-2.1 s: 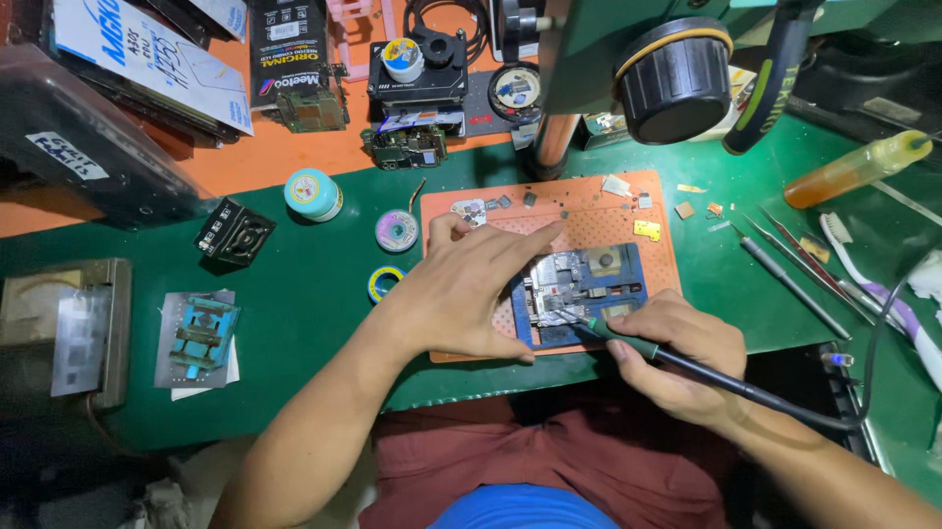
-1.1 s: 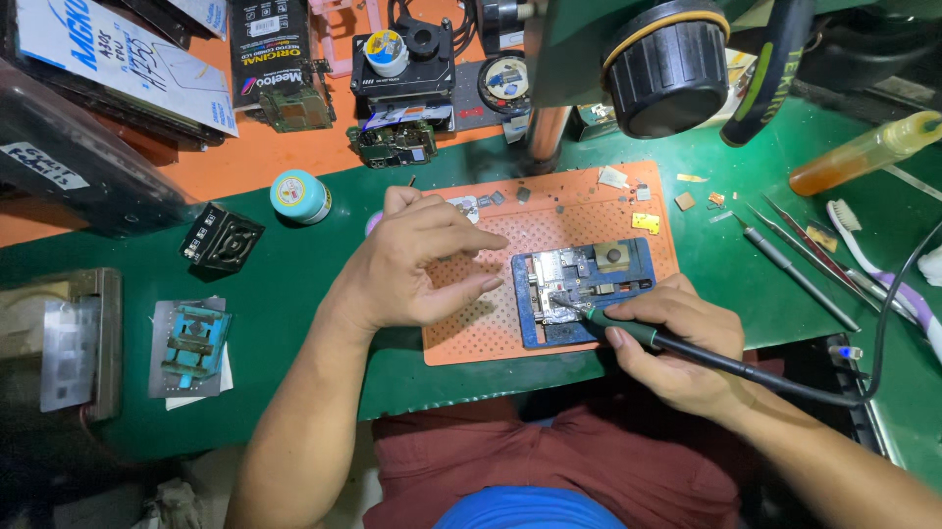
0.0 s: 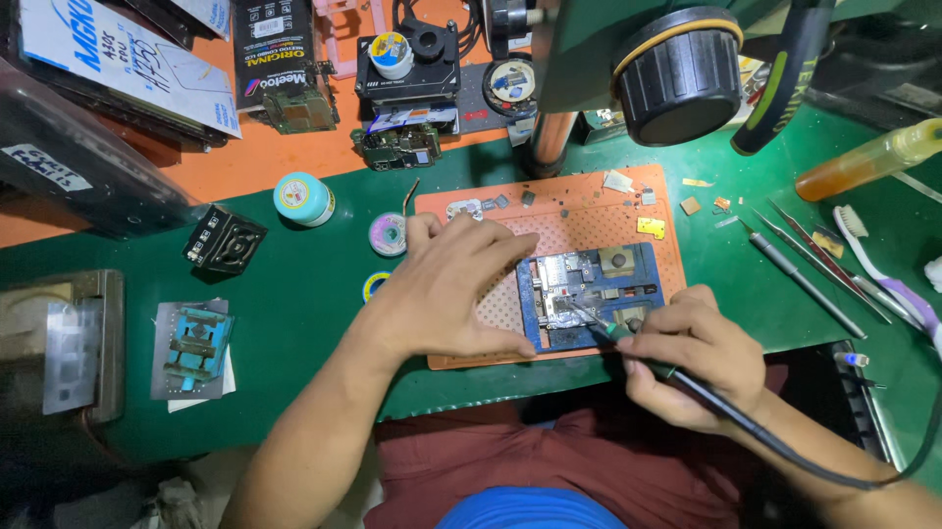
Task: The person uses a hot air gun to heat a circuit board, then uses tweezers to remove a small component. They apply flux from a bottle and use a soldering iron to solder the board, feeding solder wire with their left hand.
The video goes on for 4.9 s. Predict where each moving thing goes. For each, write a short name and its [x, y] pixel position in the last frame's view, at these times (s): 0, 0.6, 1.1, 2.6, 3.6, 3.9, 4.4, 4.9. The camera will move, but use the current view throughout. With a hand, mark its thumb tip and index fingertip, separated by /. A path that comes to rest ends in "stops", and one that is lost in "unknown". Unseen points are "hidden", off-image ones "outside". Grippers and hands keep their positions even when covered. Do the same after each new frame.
green and black soldering iron: [662, 369] [649, 371] [648, 370] [631, 370] stops
blue holder with clamped circuit board: [590, 297] [600, 298] [593, 283] stops
right hand: [621, 359]/[620, 346] [615, 360]/[621, 342] [619, 358]/[618, 347] [606, 361]/[598, 333] stops

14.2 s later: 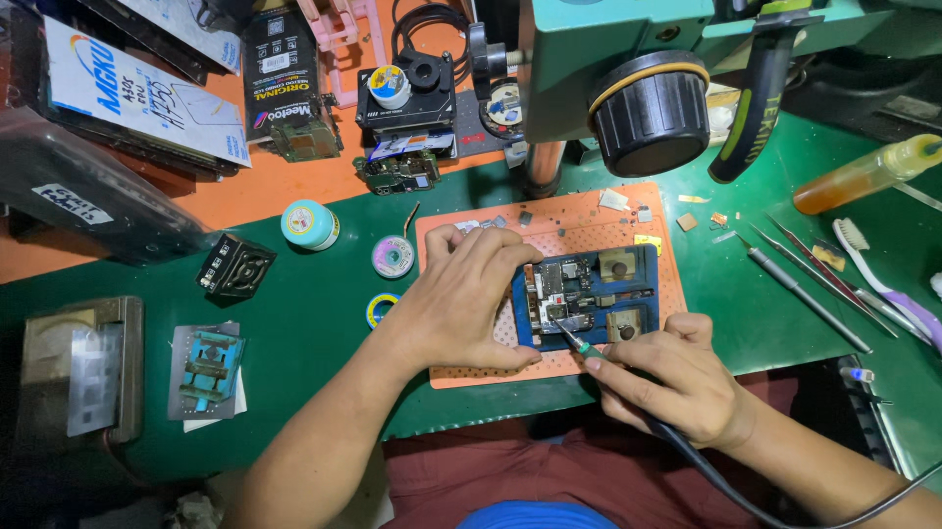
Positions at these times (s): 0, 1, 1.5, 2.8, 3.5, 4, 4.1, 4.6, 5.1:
green and black soldering iron: [626, 395] [623, 389] [628, 394] [635, 393] [628, 389] [632, 392] [634, 391] [628, 396] [653, 384]
right hand: [596, 389]/[592, 363] [597, 381]/[590, 355] [597, 382]/[594, 359] [603, 377]/[597, 358] [599, 378]/[593, 356] [600, 375]/[598, 354] [600, 377]/[597, 355] [598, 381]/[594, 360] [616, 374]/[612, 353]

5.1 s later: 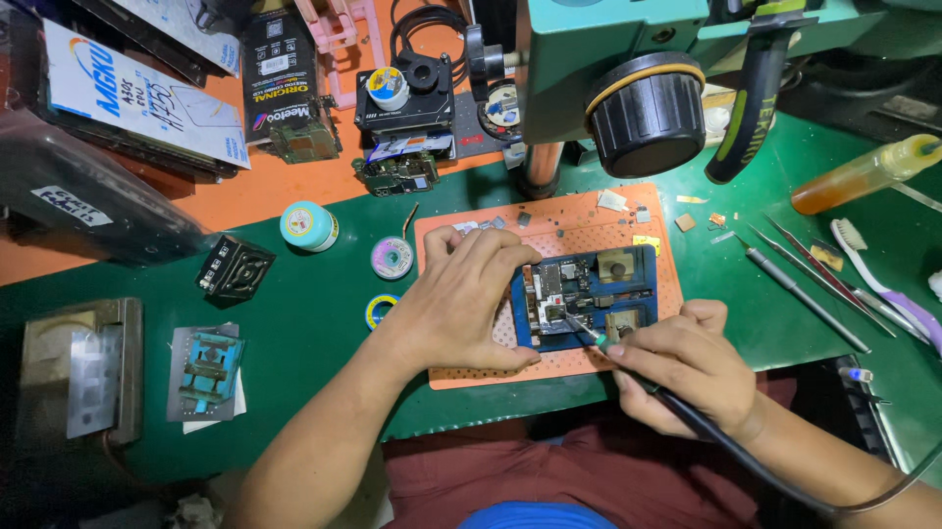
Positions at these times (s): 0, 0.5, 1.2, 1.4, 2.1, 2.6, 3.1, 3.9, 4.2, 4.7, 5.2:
green and black soldering iron: [651, 384] [707, 369] [855, 331] [845, 322] [673, 386] [660, 393] [656, 394] stops
blue holder with clamped circuit board: [584, 298] [582, 320] [571, 343] [565, 340] [546, 305] stops
left hand: [534, 365]/[532, 256] [536, 393]/[517, 285] [594, 333]/[640, 354] [595, 331]/[643, 343] [543, 361]/[525, 256] stops
right hand: [613, 374]/[610, 353] [672, 356]/[665, 318] [835, 301]/[820, 260] [829, 293]/[814, 254] [631, 372]/[631, 346] [625, 382]/[621, 362] [622, 381]/[617, 362] [619, 379]/[614, 360] stops

